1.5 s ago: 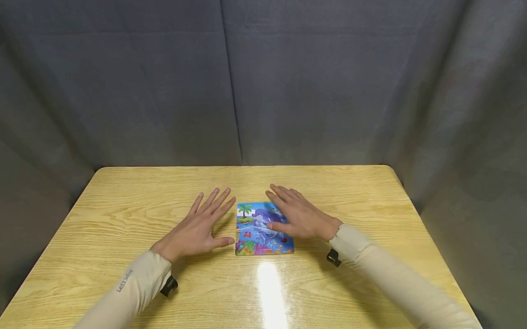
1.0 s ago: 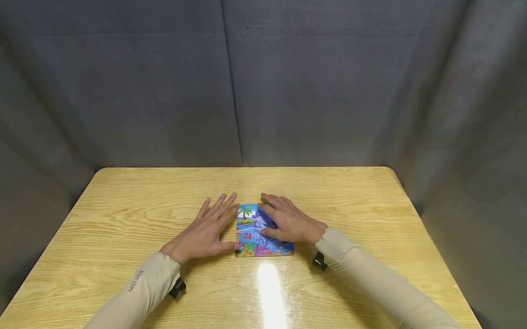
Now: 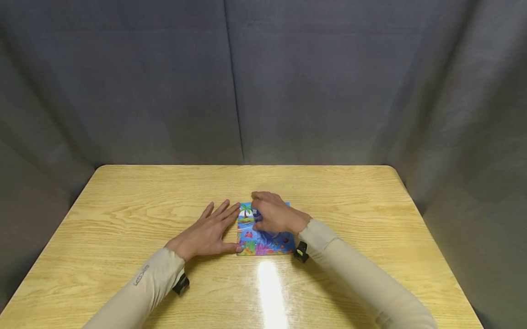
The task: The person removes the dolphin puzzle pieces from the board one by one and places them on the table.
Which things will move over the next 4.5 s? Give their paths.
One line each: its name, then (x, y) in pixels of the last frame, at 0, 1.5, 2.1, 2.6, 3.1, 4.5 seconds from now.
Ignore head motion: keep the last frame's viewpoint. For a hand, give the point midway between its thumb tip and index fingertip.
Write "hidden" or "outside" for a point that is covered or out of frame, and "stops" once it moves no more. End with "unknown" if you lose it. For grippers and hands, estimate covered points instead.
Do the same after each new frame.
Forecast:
palm tree puzzle piece: (246, 211) (247, 212) (250, 208) (273, 199) (293, 196) (304, 199)
right hand: (254, 215) (251, 206) (255, 199) (274, 192) (294, 190) (305, 193)

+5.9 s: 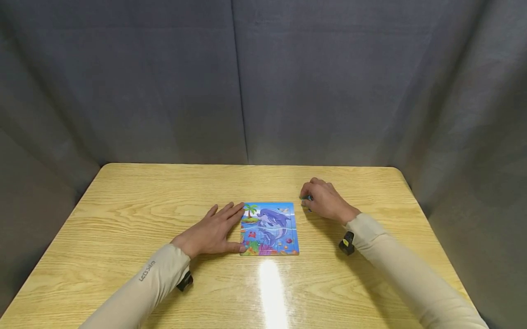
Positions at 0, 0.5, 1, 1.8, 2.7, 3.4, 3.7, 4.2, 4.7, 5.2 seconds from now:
dolphin head puzzle piece: (268, 210) (268, 210) (268, 210) (268, 210) (267, 210) (268, 210) (274, 208) (293, 204) (314, 197) (324, 199)
right hand: (301, 198) (284, 204) (274, 209) (270, 211) (268, 209) (272, 214) (277, 209) (292, 201) (313, 194) (321, 196)

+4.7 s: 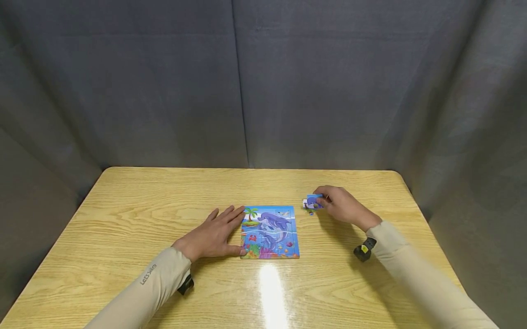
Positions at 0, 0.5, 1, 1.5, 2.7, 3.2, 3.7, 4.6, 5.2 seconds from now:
dolphin head puzzle piece: (314, 200) (324, 202) (326, 203) (325, 203) hidden (327, 204) stops
sky and dolphin back corner puzzle piece: (286, 215) (286, 215) (286, 215) (286, 215) (286, 215) (286, 215) (284, 214) (286, 214) (305, 207)
right hand: (313, 197) (321, 199) (325, 199) (324, 198) (305, 203) (289, 211) (287, 214) (290, 208) (309, 201)

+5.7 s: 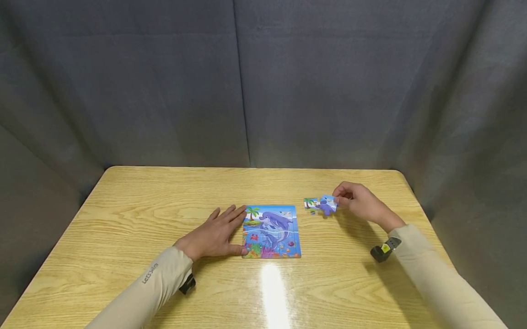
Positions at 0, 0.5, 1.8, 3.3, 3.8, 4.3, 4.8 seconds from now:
sky and dolphin back corner puzzle piece: (329, 204) (343, 205) stops
right hand: (331, 197) (345, 198) (345, 200) (274, 215) (262, 224) stops

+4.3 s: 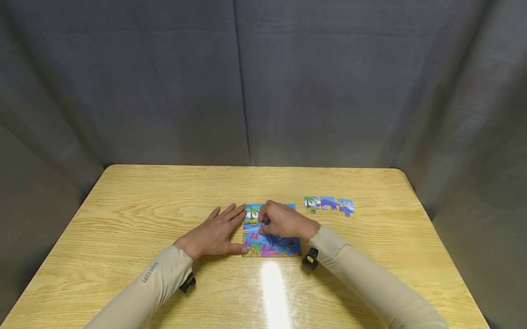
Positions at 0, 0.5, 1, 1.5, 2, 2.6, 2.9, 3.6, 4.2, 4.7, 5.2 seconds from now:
blue water puzzle piece with red fish: (253, 230) (254, 229) (254, 229) (256, 223) (279, 215) (267, 223) (256, 228) (264, 215) (305, 211) (313, 218) (314, 223)
green coral corner puzzle piece: (254, 248) (254, 248) (254, 245) (255, 239) (276, 230) (264, 240) (255, 245) stops
right hand: (260, 224) (259, 223) (258, 225) (261, 215) (280, 208) (271, 216) (260, 222) (269, 209) (307, 206) (315, 213) (314, 216)

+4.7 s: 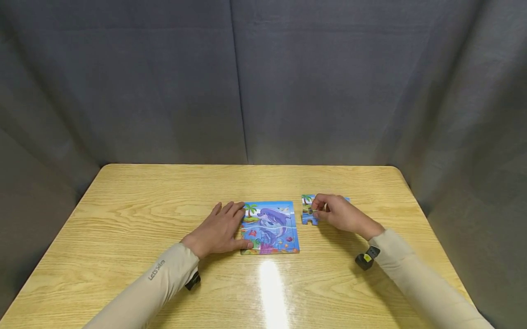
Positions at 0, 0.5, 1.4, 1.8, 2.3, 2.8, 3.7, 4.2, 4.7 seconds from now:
lavender dolphin body puzzle piece: (270, 226) (270, 226) (270, 226) (267, 226) (268, 224) (268, 220) (313, 216) (327, 218) (330, 221)
right hand: (312, 211) (311, 214) (273, 224) (271, 225) (271, 223) (273, 213) (315, 204) (328, 208) (331, 211)

